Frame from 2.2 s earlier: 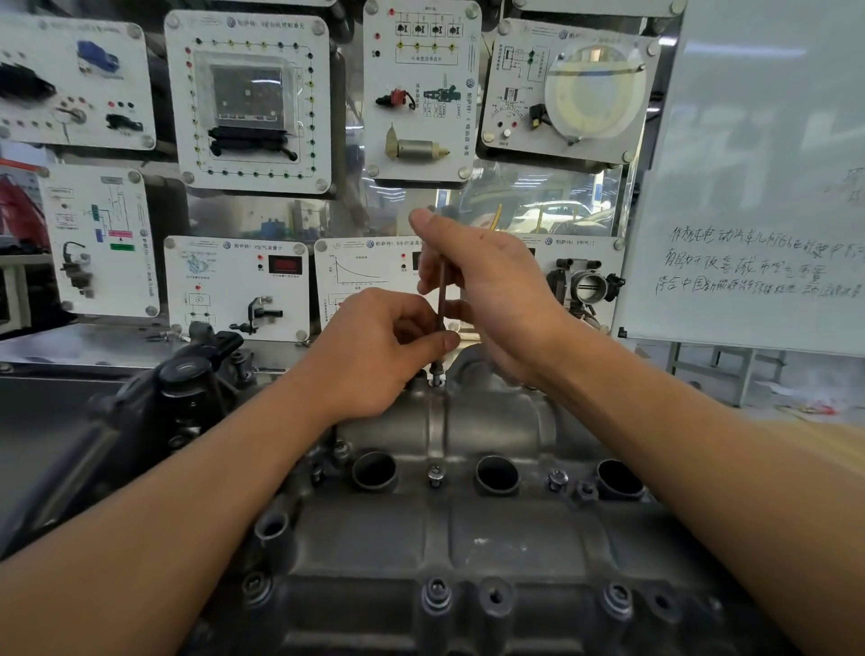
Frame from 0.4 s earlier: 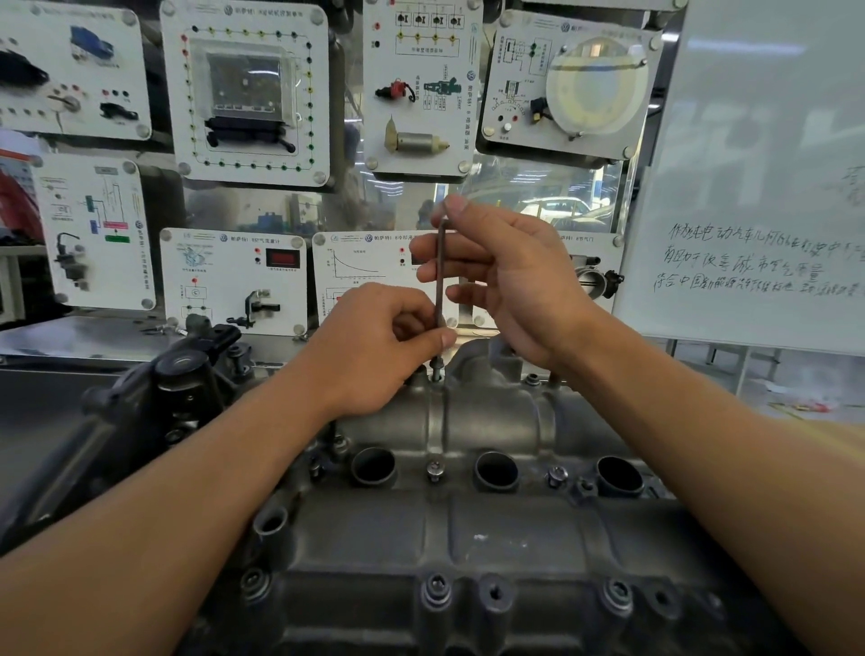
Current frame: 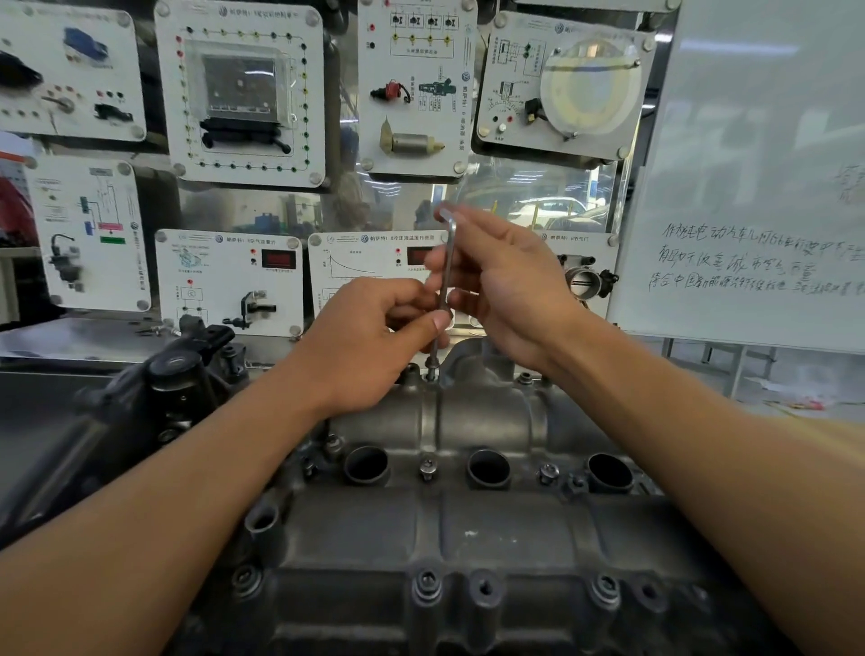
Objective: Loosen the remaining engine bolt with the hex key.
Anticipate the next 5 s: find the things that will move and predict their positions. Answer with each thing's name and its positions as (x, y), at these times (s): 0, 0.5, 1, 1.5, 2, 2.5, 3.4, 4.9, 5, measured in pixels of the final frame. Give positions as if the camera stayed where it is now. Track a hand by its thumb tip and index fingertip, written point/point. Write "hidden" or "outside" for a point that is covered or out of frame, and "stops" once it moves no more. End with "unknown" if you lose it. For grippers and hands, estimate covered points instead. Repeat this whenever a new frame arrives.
left hand: (439, 316)/(450, 322) (439, 317)/(439, 324) (444, 318)/(430, 328) (446, 321)/(433, 328) (448, 322)/(442, 329) (450, 325)/(442, 337) (445, 333)/(447, 330) (445, 334)/(436, 340) (444, 337)/(432, 342)
right hand: (447, 212)/(425, 212) (426, 229)/(401, 228) (441, 200)/(419, 207) (417, 209)/(397, 211) (401, 220)/(473, 259) (407, 224)/(420, 242) (437, 195)/(413, 205) (422, 197)/(444, 230) (449, 185)/(441, 221)

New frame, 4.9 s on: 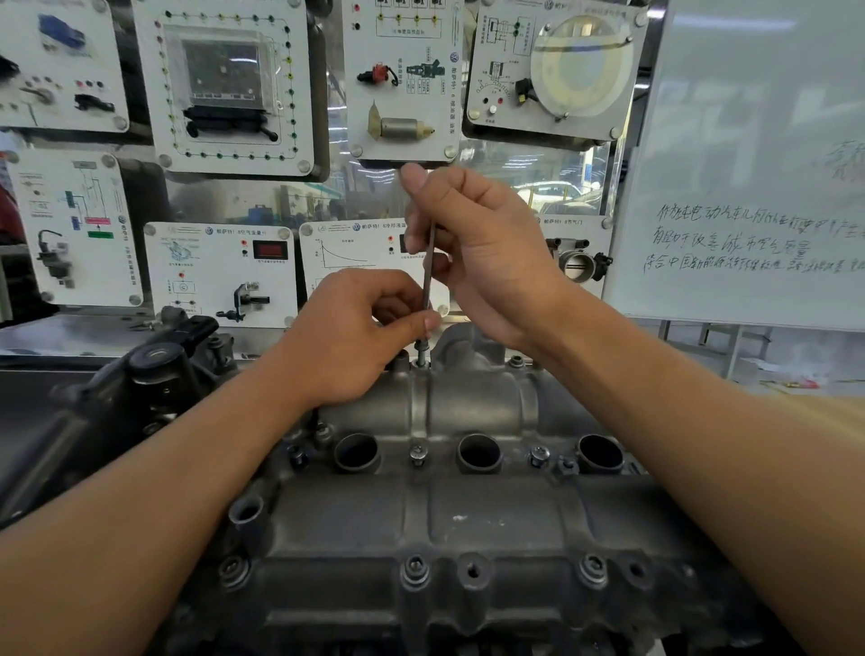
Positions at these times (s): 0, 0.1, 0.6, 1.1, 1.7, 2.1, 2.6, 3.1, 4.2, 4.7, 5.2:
L-shaped metal hex key: (427, 272) (427, 272) (427, 276) (426, 273) (434, 264) (486, 248) (529, 288) (509, 289) stops
left hand: (434, 318)/(425, 323) (433, 320)/(421, 326) (435, 320)/(423, 326) (432, 335)/(435, 333) (442, 336)/(443, 337) (434, 326)/(444, 317) (522, 320)/(532, 318) (515, 325)/(524, 322) (524, 329)/(515, 331) (529, 326)/(516, 332) (513, 312)/(521, 311)
right hand: (405, 177)/(427, 210) (432, 165)/(424, 201) (394, 186)/(388, 177) (416, 195)/(391, 230) (443, 152)/(418, 201) (495, 150)/(464, 186) (530, 200)/(508, 229) (505, 207)/(488, 222) (506, 222)/(487, 224) (498, 201)/(499, 225) (528, 190)/(501, 223)

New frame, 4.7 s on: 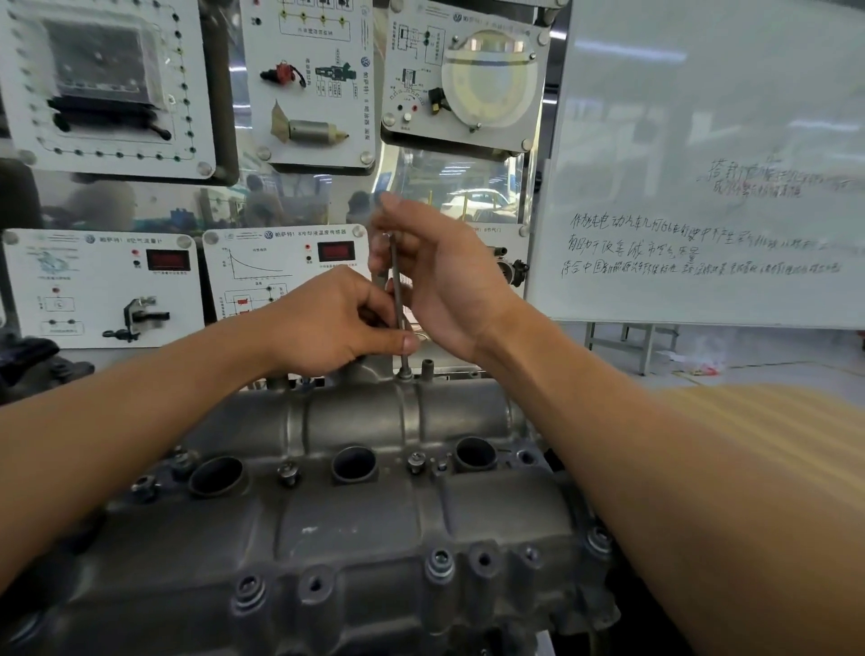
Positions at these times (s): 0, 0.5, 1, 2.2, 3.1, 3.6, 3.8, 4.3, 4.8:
left hand: (420, 343)/(407, 350) (403, 329)/(414, 327) (405, 329)/(416, 320) (416, 326)/(411, 333) (417, 331)/(416, 336) (417, 333)/(417, 337) stops
right hand: (374, 213)/(375, 239) (408, 202)/(380, 237) (400, 216)/(402, 232) (386, 215)/(400, 244) (401, 210)/(381, 227) (365, 216)/(388, 240) (386, 208)/(375, 227) (403, 226)/(389, 220) (395, 218)/(375, 226)

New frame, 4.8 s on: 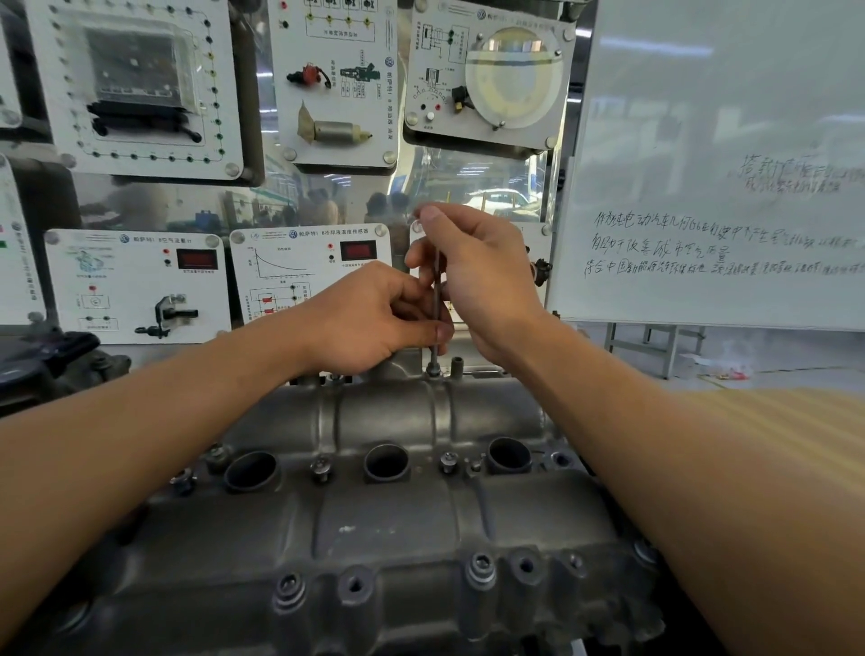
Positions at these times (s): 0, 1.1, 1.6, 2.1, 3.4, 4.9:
right hand: (426, 213)/(406, 220) (453, 204)/(429, 194) (403, 206)/(399, 215) (410, 219)/(416, 237) (415, 199)/(398, 219) (446, 186)/(418, 219)

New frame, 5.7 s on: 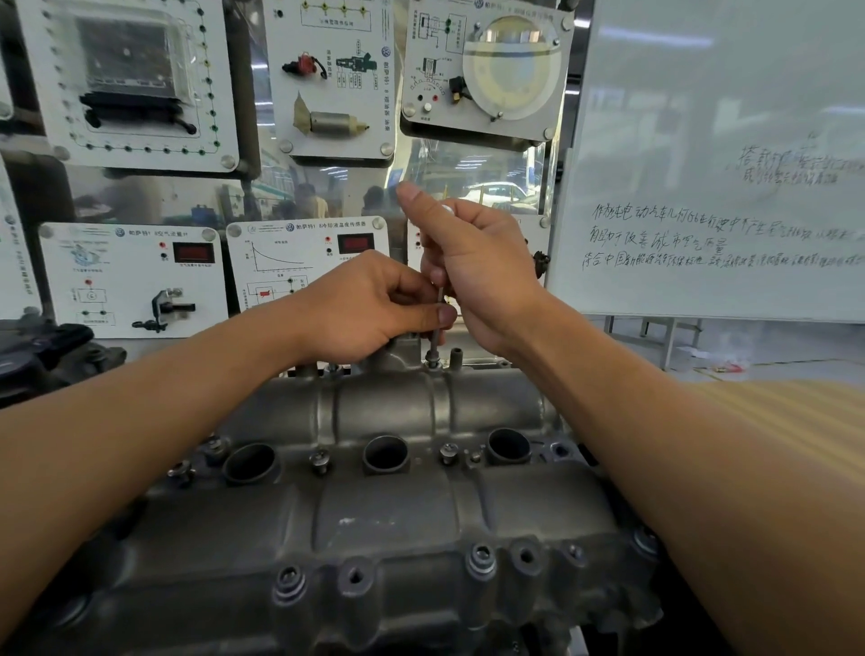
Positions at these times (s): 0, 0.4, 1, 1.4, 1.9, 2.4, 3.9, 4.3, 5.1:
left hand: (457, 311)/(445, 332) (454, 312)/(443, 334) (454, 312)/(451, 320) (448, 318)/(449, 328) (441, 309)/(451, 312) (444, 306)/(446, 313) (442, 311)/(444, 318) (448, 313)/(443, 329) (448, 309)/(441, 326)
right hand: (399, 195)/(442, 244) (414, 205)/(432, 234) (400, 186)/(418, 216) (460, 182)/(436, 173) (454, 176)/(424, 192) (417, 181)/(415, 214) (406, 186)/(401, 202) (401, 201)/(430, 236) (432, 177)/(435, 195)

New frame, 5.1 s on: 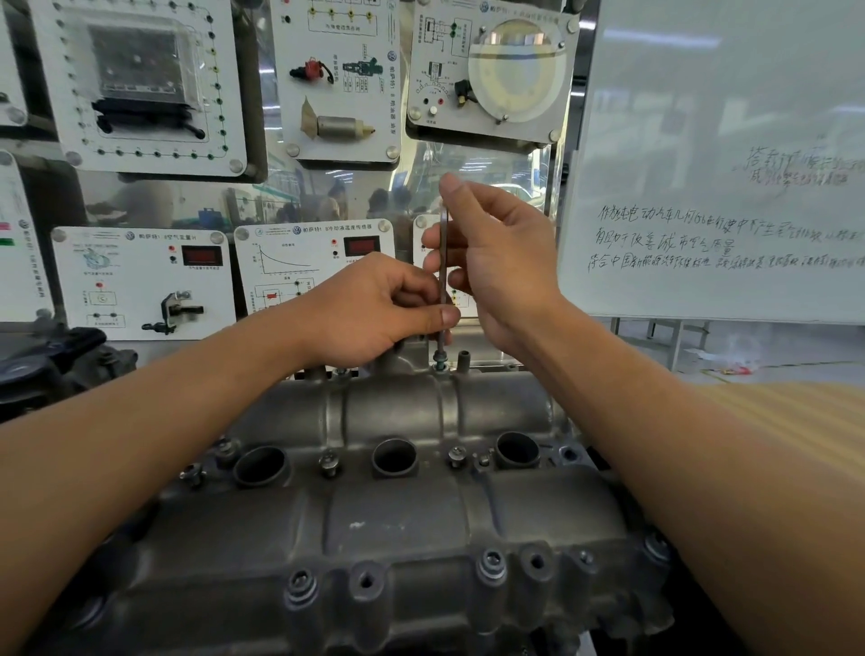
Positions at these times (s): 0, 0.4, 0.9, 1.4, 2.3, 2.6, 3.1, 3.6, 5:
left hand: (455, 312)/(449, 328) (457, 310)/(450, 324) (470, 312)/(454, 328) (454, 314)/(443, 333) (463, 314)/(451, 336) (456, 315)/(442, 335) (456, 316)/(444, 334) (463, 317)/(432, 341) (460, 317)/(452, 335)
right hand: (440, 181)/(443, 199) (421, 198)/(414, 205) (407, 198)/(425, 223) (454, 176)/(455, 183) (413, 195)/(429, 228) (426, 203)/(416, 217) (437, 176)/(426, 201) (415, 179)/(412, 229) (442, 181)/(440, 214)

